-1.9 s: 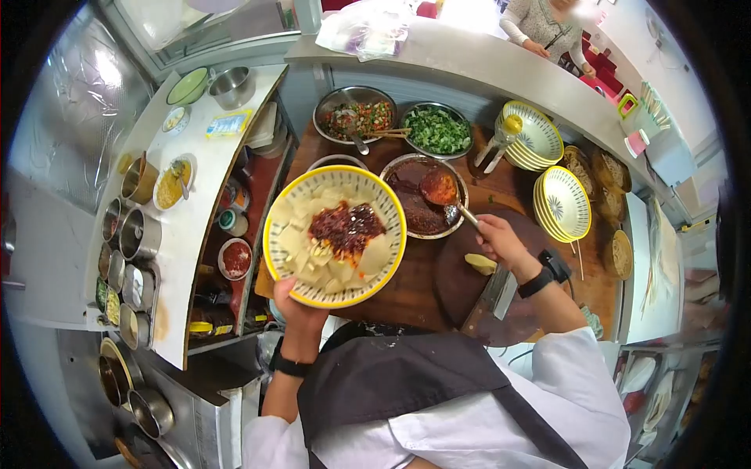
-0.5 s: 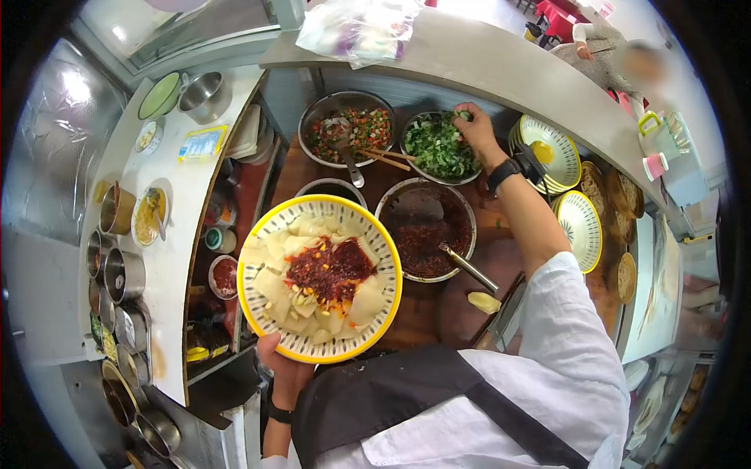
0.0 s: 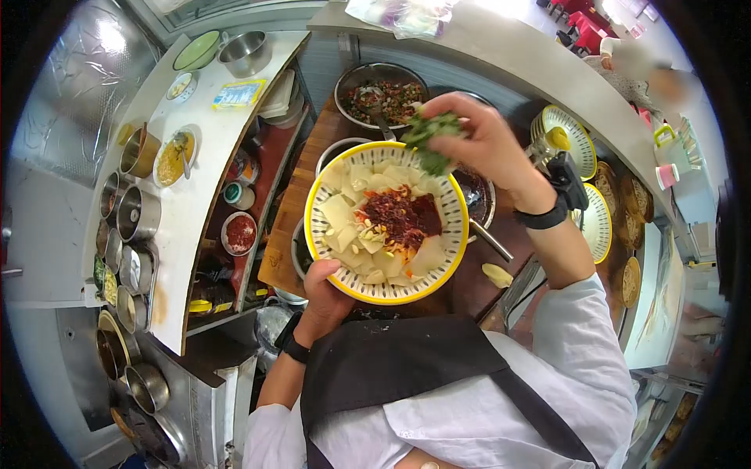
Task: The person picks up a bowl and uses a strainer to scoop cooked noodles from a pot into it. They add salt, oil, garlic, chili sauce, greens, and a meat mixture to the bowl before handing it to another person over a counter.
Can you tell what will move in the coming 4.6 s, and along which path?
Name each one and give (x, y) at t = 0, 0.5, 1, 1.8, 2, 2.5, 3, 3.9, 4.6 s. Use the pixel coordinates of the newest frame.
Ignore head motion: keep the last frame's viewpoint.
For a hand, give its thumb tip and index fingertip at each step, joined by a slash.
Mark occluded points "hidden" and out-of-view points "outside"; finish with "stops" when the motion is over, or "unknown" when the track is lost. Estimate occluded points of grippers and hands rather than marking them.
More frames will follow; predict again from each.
yellow-rimmed bowl of noodles: (386, 223) (388, 262) (383, 278) (259, 327) (257, 322) (254, 296) (261, 284) (283, 221) (263, 240)
handful of chopped green herbs: (432, 138) (388, 229) (380, 249) (243, 308) (242, 302) (242, 273) (246, 261) (271, 197) (247, 218)
thin metal spoon: hidden hidden hidden (369, 189) (368, 200) (373, 201) (369, 204) (364, 160) (365, 176)
left hand: (332, 261)/(352, 227) (332, 302)/(356, 260) (326, 318)/(351, 277) (238, 377)/(239, 340) (237, 373)/(238, 336) (225, 345)/(234, 310) (232, 333)/(242, 300) (249, 266)/(258, 228) (235, 289)/(240, 251)
right hand: (435, 147)/(427, 119) (405, 217)/(395, 190) (408, 255)/(398, 238) (390, 195)/(392, 187) (375, 193)/(378, 186) (392, 200)/(387, 191) (379, 200)/(377, 198) (396, 181)/(384, 176) (385, 193)/(384, 186)

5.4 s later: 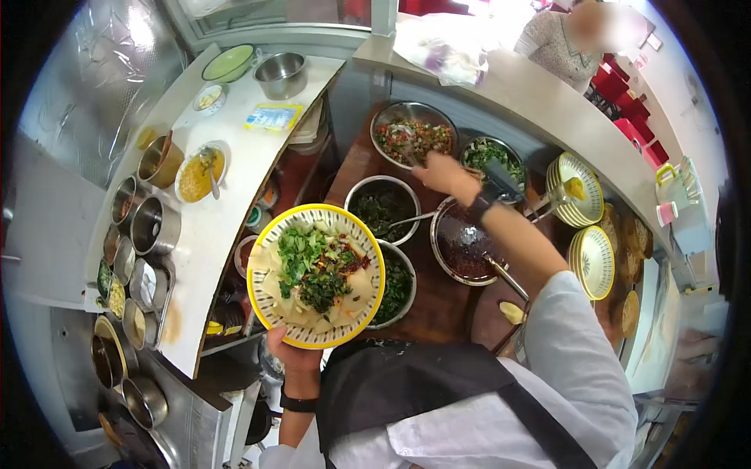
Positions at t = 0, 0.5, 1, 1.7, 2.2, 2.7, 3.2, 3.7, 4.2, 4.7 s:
yellow-rimmed bowl of noodles: (316, 277) (313, 272) (318, 266) (346, 209) (314, 233) (230, 360) (216, 465) outside outside outside
handful of chopped green herbs: (302, 250) (300, 245) (306, 238) (334, 185) (293, 204) (202, 331) (193, 457) outside outside (172, 467)
metal serving spoon: (411, 155) (418, 154) (412, 157) (417, 146) (404, 135) (405, 144) hidden hidden hidden hidden
left hand: (282, 329)/(288, 291) (278, 323)/(284, 285) (278, 316)/(288, 279) (311, 247)/(320, 213) (276, 277)/(285, 233) (223, 403)/(225, 365) outside outside outside outside
right hand: (423, 165)/(432, 165) (431, 166)/(434, 163) (421, 165)/(423, 166) (459, 187)/(448, 176) (452, 196)/(441, 181) (413, 152)/(411, 137) (158, 411)/(148, 404) (144, 402)/(146, 398) (150, 415)/(152, 410) (153, 415)/(155, 417)

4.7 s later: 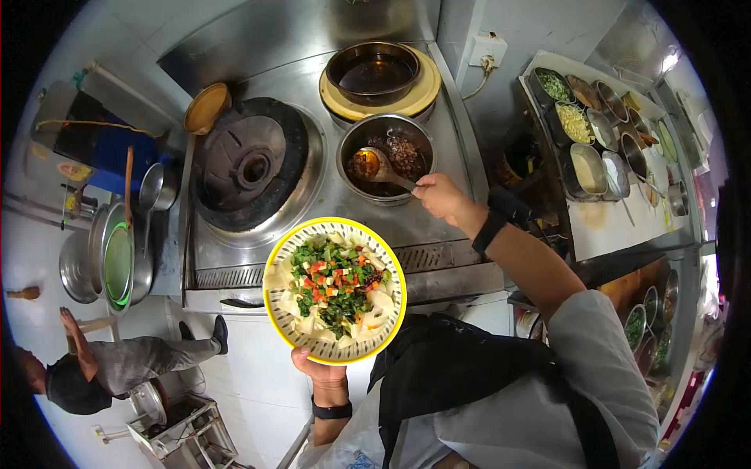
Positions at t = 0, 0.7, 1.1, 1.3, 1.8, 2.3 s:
yellow-rimmed bowl of noodles: (336, 291) (331, 240) (336, 216) (334, 220) (337, 259) (561, 346)
handful of chopped green herbs: (322, 254) (316, 208) (313, 185) (311, 189) (319, 222) (585, 304)
large metal meat sauce ladle: (387, 172) (398, 148) (384, 158) (396, 153) (392, 154) hidden
left hand: (306, 349)/(309, 307) (303, 291)/(306, 255) (305, 271)/(308, 232) (303, 276)/(306, 236) (301, 310)/(308, 268) (515, 385)/(541, 333)
right hand: (414, 190)/(420, 197) (453, 177)/(456, 187) (473, 234)/(462, 209) (483, 218)/(482, 199) (430, 175)/(431, 182) (536, 336)/(528, 342)

